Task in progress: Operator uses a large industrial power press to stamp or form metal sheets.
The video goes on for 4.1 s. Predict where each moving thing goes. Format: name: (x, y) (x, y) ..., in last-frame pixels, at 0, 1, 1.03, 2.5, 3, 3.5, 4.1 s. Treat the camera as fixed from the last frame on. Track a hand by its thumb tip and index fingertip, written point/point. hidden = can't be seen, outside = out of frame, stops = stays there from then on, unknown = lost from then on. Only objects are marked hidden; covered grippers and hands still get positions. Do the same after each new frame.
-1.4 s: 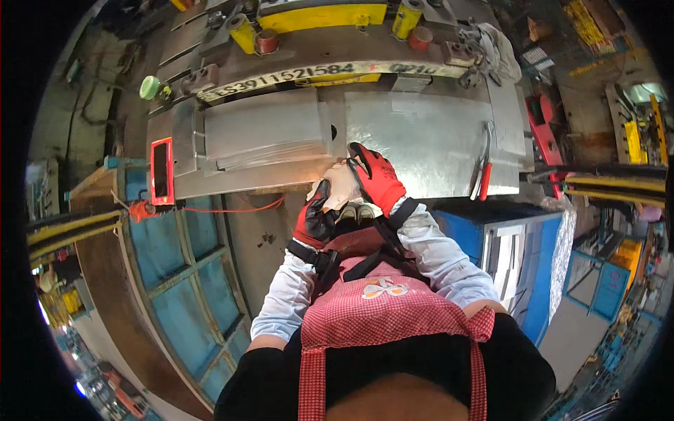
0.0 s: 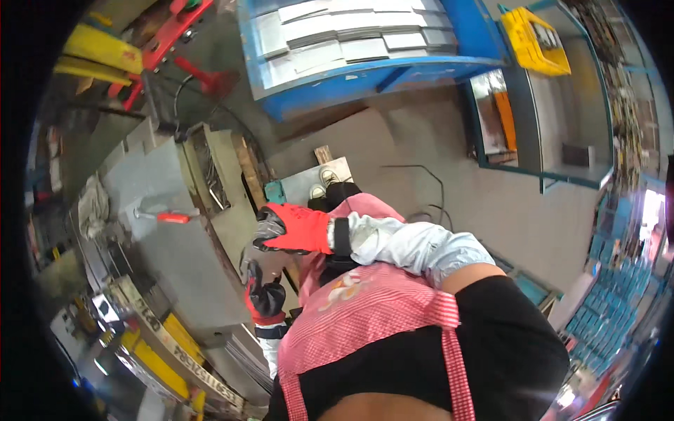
stack of stamped metal plates: (263, 256) (423, 138) (431, 132) (546, 64) (537, 33) (523, 31) (510, 26)
left hand: (261, 278)/(249, 261) (403, 148)/(406, 131) (412, 140)/(412, 124) (549, 59)/(547, 61) (539, 29)/(537, 33) (523, 25)/(527, 29) (543, 12)/(538, 4)
right hand: (268, 247)/(266, 217) (450, 129)/(437, 120) (459, 125)/(444, 118) (551, 71)/(547, 67) (542, 41)/(537, 38) (526, 36)/(522, 32) (513, 31)/(508, 32)

